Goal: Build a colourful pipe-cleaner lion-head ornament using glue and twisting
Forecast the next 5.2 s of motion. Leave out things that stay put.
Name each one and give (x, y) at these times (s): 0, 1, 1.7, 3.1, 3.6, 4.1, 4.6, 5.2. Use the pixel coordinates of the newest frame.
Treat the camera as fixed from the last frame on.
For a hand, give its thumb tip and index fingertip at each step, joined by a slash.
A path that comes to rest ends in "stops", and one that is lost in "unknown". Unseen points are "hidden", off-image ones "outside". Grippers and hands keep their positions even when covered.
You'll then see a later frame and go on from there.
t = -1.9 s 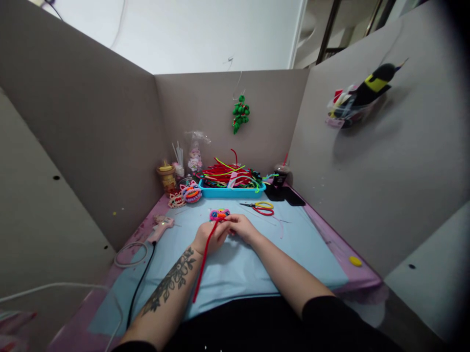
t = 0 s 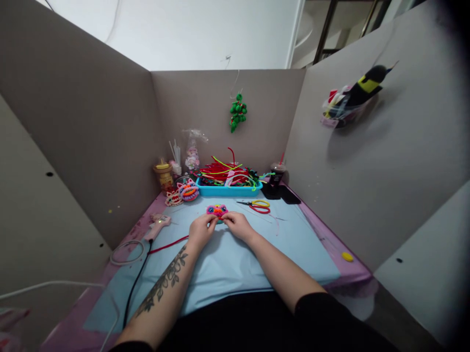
red pipe cleaner: (183, 239) (185, 237) (219, 214) stops
right hand: (224, 221)/(220, 221) (222, 219)/(221, 220) (225, 211)/(227, 212) (227, 215)/(228, 216) (227, 213)/(226, 212) (224, 216)/(222, 212) stops

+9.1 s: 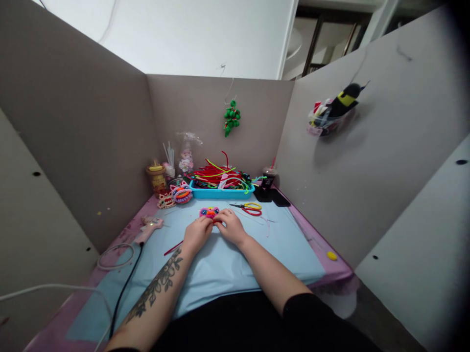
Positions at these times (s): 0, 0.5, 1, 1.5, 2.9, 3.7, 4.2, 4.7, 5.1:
red pipe cleaner: (214, 222) (214, 218) (213, 217) (215, 216) (216, 216) (215, 220) (214, 226) (203, 238) (205, 237)
left hand: (211, 224)/(214, 224) (211, 220)/(214, 220) (214, 221)/(215, 222) (216, 222)/(218, 221) (216, 221)/(215, 219) (212, 221)/(210, 227) (213, 226)/(210, 232) (213, 231)/(213, 235) (213, 231)/(212, 235)
right hand: (216, 222)/(213, 220) (219, 217)/(218, 220) (215, 217)/(216, 217) (217, 214)/(219, 215) (220, 211)/(221, 214) (218, 216)/(221, 218) (219, 222)/(215, 223) (220, 230)/(216, 231) (220, 231)/(216, 233)

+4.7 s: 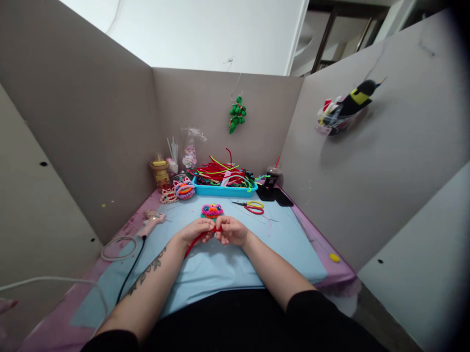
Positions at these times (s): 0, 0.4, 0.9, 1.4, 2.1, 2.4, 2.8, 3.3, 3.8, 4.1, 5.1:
red pipe cleaner: (205, 234) (207, 233) (207, 232) (207, 232) (216, 225) (207, 231) (208, 231) (215, 220) (215, 217) stops
left hand: (215, 227)/(215, 231) (215, 227)/(214, 231) (215, 228)/(214, 232) (215, 228)/(214, 232) (214, 226)/(211, 229) (215, 227)/(213, 229) (215, 227)/(212, 230) (214, 221)/(210, 225) (214, 220)/(213, 224) stops
right hand: (223, 227)/(218, 228) (222, 228)/(218, 229) (222, 227)/(219, 229) (221, 227)/(219, 229) (226, 214)/(214, 220) (222, 223)/(218, 225) (220, 222)/(218, 225) (224, 215)/(218, 212) (219, 214)/(219, 218) (218, 216)/(221, 220) (216, 216)/(217, 218)

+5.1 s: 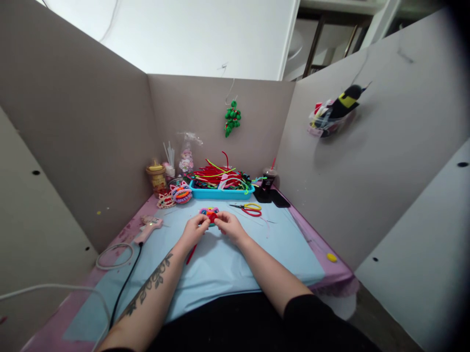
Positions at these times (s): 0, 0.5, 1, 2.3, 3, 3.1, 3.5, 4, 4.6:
right hand: (214, 219)/(214, 221) (214, 221)/(218, 226) (213, 222)/(216, 227) (218, 214)/(218, 218) (217, 217)/(219, 222) (217, 216)/(219, 224) (219, 216)/(220, 222) (212, 232)/(215, 230) (225, 210)/(228, 212)

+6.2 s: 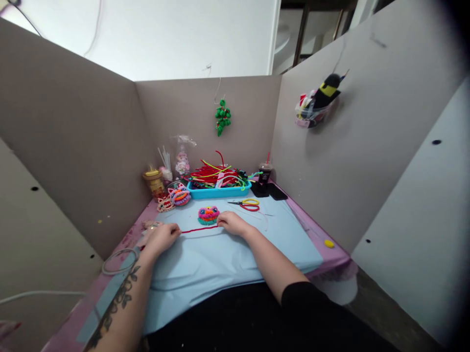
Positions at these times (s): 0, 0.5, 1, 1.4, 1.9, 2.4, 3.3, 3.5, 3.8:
red pipe cleaner: (197, 230) (197, 225) (201, 233) (176, 238) (178, 233) (180, 238) (181, 245) (177, 246) (178, 247)
left hand: (180, 231)/(179, 236) (196, 230)/(198, 225) (192, 234)/(197, 237) (209, 226)/(209, 220) (209, 223)/(210, 222) (210, 221)/(213, 220) (213, 223)/(214, 224) stops
right hand: (219, 223)/(217, 227) (221, 220)/(219, 223) (222, 218)/(220, 221) (216, 220)/(214, 222) (215, 220)/(214, 220) (215, 220)/(217, 223) (212, 212)/(215, 217) (213, 212)/(214, 214) (214, 216)/(215, 218)

